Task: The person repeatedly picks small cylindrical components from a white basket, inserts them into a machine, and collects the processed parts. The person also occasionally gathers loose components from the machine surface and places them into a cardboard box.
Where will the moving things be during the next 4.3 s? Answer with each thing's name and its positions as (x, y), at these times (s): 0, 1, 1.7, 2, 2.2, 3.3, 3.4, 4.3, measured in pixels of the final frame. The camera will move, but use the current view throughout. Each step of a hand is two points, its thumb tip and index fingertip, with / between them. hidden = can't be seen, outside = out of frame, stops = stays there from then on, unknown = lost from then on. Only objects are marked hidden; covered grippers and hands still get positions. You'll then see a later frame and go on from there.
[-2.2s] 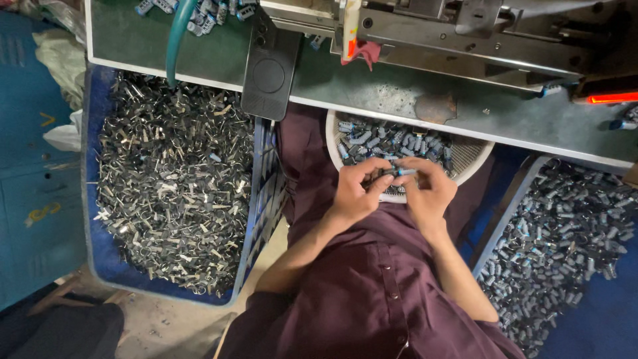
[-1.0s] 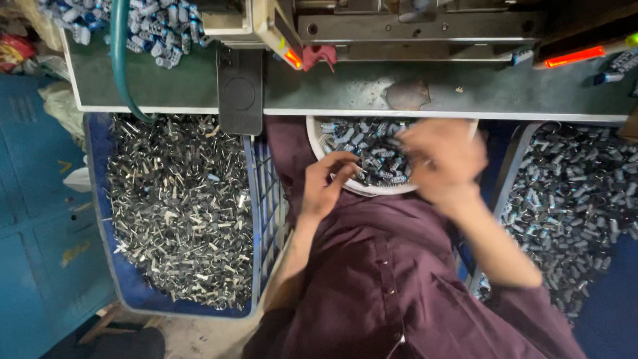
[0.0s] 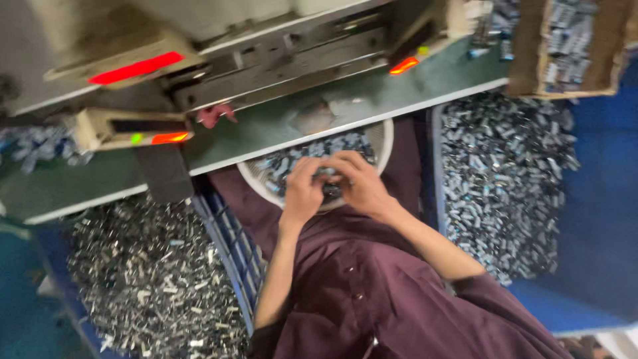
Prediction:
small grey-blue cylindrical component: (328, 174) (324, 155) (330, 92) outside (270, 7) hidden hidden hidden
small grey-blue cylindrical component: hidden hidden hidden hidden hidden (308, 181) (305, 178) (281, 19)
left hand: (322, 174)/(325, 159) (316, 161)/(310, 151) (304, 167)/(302, 164) (294, 166)/(304, 171) (304, 167)/(310, 174) (299, 197)/(296, 193) (296, 198)/(293, 194) (322, 193)/(323, 177)
right hand: (343, 177)/(325, 161) (322, 162)/(321, 150) (338, 94)/(346, 86) (304, 21)/outside (290, 29)/(271, 0) (310, 186)/(316, 176) (308, 182)/(312, 175) (301, 45)/(276, 20)

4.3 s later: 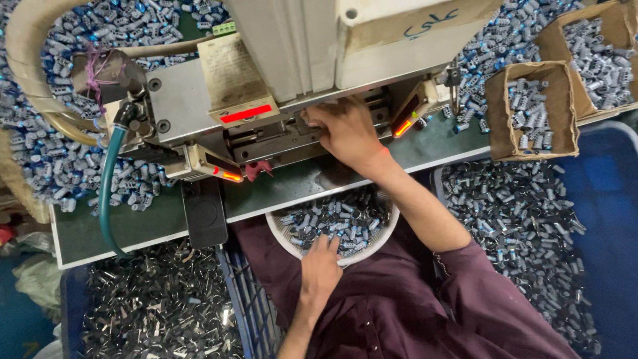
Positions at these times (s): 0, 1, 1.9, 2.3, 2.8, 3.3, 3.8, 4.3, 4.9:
small grey-blue cylindrical component: hidden (338, 230) (307, 127) (312, 133) hidden hidden hidden hidden hidden
small grey-blue cylindrical component: hidden hidden hidden hidden hidden hidden hidden (329, 260) (338, 252)
left hand: (337, 255)/(337, 239) (333, 239)/(329, 232) (317, 258)/(310, 260) (315, 251)/(311, 248) (312, 271)/(305, 255) (182, 344)/(194, 323) (327, 262)/(314, 246) (320, 266)/(320, 260) (330, 264)/(325, 252)
right hand: (322, 129)/(307, 114) (339, 235)/(347, 223) (317, 127)/(306, 123) (327, 244)/(322, 235) (339, 247)/(336, 240) (324, 262)/(318, 247) (340, 242)/(337, 240) (338, 265)/(339, 243) (339, 255)/(350, 246)

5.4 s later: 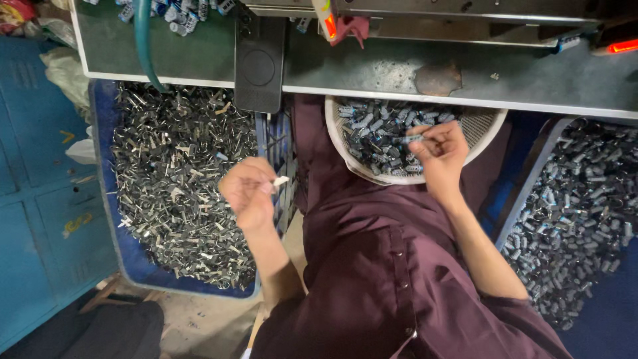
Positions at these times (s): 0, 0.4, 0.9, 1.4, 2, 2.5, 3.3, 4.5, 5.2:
small grey-blue cylindrical component: hidden hidden hidden hidden (394, 147) (461, 31) outside hidden hidden
small grey-blue cylindrical component: hidden hidden hidden hidden hidden hidden (359, 131) outside outside
left hand: (269, 181)/(268, 178) (217, 172)/(222, 173) (355, 156)/(358, 150) (278, 172)/(274, 164) (386, 154)/(384, 146) (378, 150)/(378, 142) (362, 131)/(361, 116) (263, 127)/(286, 140) (339, 139)/(345, 134)
right hand: (412, 143)/(429, 134) (366, 141)/(355, 131) (374, 163)/(385, 151) (371, 138)/(365, 131) (404, 144)/(411, 141) (479, 43)/(507, 35) (395, 145)/(385, 132) outside (390, 165)/(375, 152)

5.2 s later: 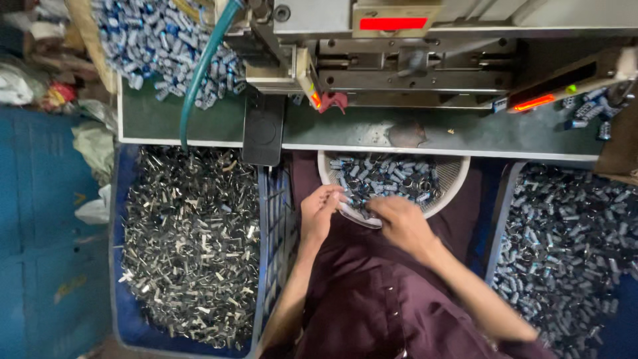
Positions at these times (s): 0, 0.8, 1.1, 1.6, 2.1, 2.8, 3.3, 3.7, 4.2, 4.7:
small grey-blue cylindrical component: hidden (393, 181) (404, 187) (392, 191) (419, 73) (434, 49) (434, 49) (434, 49) hidden hidden
small grey-blue cylindrical component: hidden hidden hidden hidden hidden hidden (338, 175) (328, 173) (402, 33) (414, 36)
left hand: (338, 195)/(343, 191) (370, 197)/(367, 186) (392, 195)/(389, 187) (383, 202)/(377, 201) (361, 212)/(365, 209) (332, 189)/(336, 191) (328, 182)/(319, 171) (317, 181)/(314, 172) (365, 207)/(361, 187) (373, 201)/(374, 194)
right hand: (385, 215)/(371, 204) (396, 182)/(396, 175) (407, 189)/(418, 178) (390, 191)/(402, 186) (442, 89)/(433, 75) (422, 144)/(419, 128) (355, 189)/(353, 177) (351, 185)/(352, 170) (421, 82)/(428, 64) (442, 72)/(447, 40)

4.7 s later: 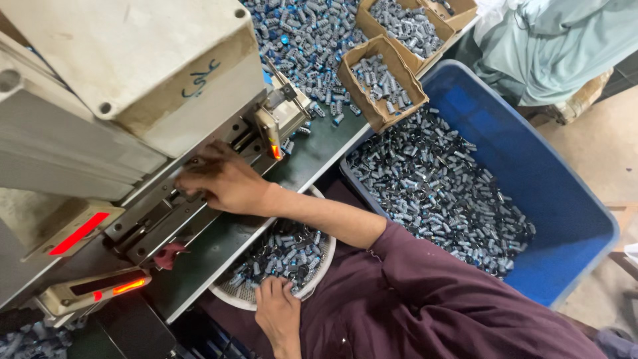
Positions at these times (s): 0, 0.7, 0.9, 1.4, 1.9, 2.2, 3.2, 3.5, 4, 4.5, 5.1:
small grey-blue cylindrical component: hidden hidden (265, 278) (266, 244) (180, 176) hidden hidden hidden hidden hidden hidden
small grey-blue cylindrical component: hidden hidden hidden hidden hidden hidden (275, 276) (252, 232) (176, 203) hidden hidden
left hand: (289, 285)/(284, 281) (264, 291)/(254, 285) (267, 285)/(261, 283) (270, 299)/(265, 296) (241, 309)/(259, 305) (257, 291)/(267, 294) (270, 289)/(266, 288) (250, 328)/(247, 318) (271, 290)/(253, 271) (268, 282)/(263, 280) (266, 294)/(260, 291)
right hand: (208, 193)/(182, 184) (278, 269)/(271, 265) (270, 282)/(265, 277) (266, 251)/(268, 242) (205, 194)/(185, 177) (193, 205)/(167, 192) (284, 276)/(279, 259) (254, 231)/(256, 215) (175, 190)/(158, 187) (192, 212)/(165, 211) (284, 288)/(265, 271)

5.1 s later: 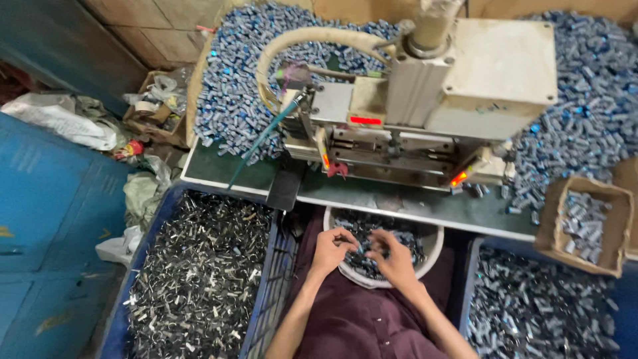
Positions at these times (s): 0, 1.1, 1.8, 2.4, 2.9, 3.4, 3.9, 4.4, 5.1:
small grey-blue cylindrical component: hidden hidden (372, 239) (377, 240) (394, 167) hidden hidden hidden hidden
left hand: (355, 245)/(356, 240) (352, 235)/(352, 230) (361, 235)/(359, 231) (362, 248)/(365, 240) (361, 265)/(361, 261) (413, 270)/(413, 254) (380, 259)/(379, 252) (386, 261)/(384, 251) (368, 258)/(373, 249)
right hand: (369, 255)/(375, 234) (413, 176)/(421, 173) (369, 240)/(368, 231) (377, 245)/(385, 239) (403, 168)/(402, 160) (418, 191)/(407, 179) (407, 249)/(410, 230) (397, 259)/(400, 252) (385, 253)/(395, 248)

